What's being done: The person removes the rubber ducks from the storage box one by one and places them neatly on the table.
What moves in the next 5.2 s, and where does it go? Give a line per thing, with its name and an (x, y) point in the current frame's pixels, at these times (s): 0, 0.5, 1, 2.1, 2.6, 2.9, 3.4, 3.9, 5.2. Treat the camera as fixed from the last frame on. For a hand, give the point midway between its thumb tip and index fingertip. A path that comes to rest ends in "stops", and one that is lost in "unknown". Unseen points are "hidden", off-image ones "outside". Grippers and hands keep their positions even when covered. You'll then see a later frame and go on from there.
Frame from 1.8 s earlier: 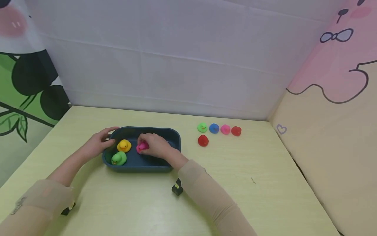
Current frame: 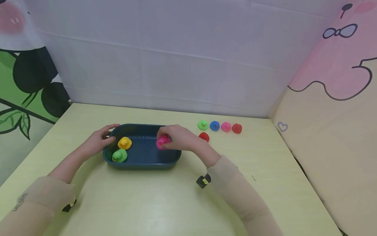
pink rubber duck: (163, 142) (176, 139) (190, 134) (216, 132) (219, 134) (219, 137) stops
right hand: (156, 144) (169, 142) (185, 137) (211, 135) (214, 137) (214, 138) (212, 138) (212, 139) (207, 134)

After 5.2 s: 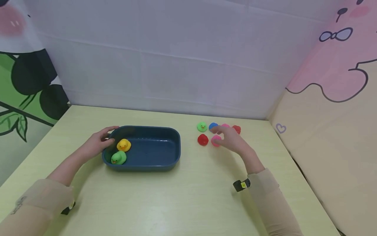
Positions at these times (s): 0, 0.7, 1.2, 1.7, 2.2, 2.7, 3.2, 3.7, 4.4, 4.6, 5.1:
right hand: (206, 136) (194, 134) (178, 136) (160, 139) (138, 145) (125, 147) (120, 150) (116, 155) stops

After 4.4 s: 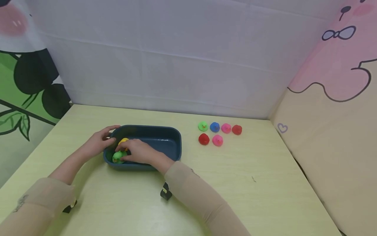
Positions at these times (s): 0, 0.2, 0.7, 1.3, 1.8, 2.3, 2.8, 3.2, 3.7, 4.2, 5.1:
green rubber duck: (120, 157) (120, 157) (121, 159) (121, 157) (124, 157) (132, 155) (141, 152) (148, 149) (164, 143) (180, 136) (215, 131)
right hand: (115, 155) (115, 156) (118, 156) (115, 158) (117, 158) (126, 154) (134, 151) (142, 148) (157, 142) (173, 136) (211, 130)

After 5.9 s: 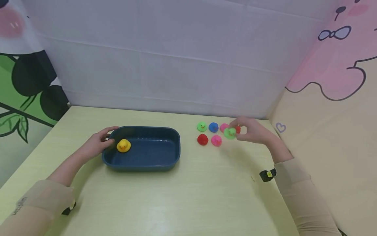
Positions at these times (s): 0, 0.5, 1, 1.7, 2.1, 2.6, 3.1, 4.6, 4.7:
green rubber duck: (230, 133) (233, 136) (232, 140) (229, 141) stops
right hand: (227, 132) (228, 135) (227, 138) (225, 140) (225, 140) (226, 138) (225, 134) (186, 128) (183, 128)

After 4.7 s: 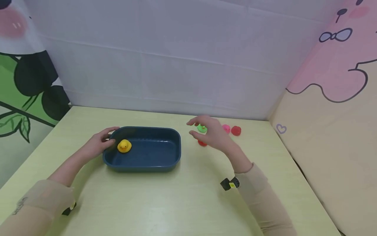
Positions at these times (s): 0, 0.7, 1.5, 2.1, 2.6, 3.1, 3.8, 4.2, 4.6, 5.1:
yellow rubber duck: (124, 146) (124, 146) (124, 146) (124, 146) (124, 146) (125, 147) (128, 150) (130, 150) (134, 149) (141, 145)
right hand: (184, 129) (150, 134) (128, 137) (122, 141) (120, 146) (120, 148) (122, 149) (125, 150) (128, 149) (136, 144)

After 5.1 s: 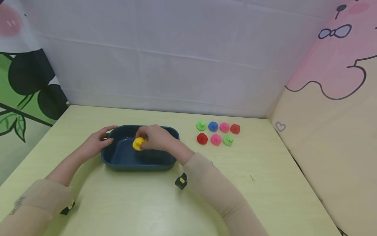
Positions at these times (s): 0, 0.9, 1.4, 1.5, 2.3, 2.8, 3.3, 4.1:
yellow rubber duck: (139, 144) (160, 129) (175, 123) (178, 122) (210, 116) (231, 116) (242, 119) (242, 135)
right hand: (135, 143) (155, 128) (170, 123) (174, 122) (207, 117) (227, 116) (238, 120) (238, 135)

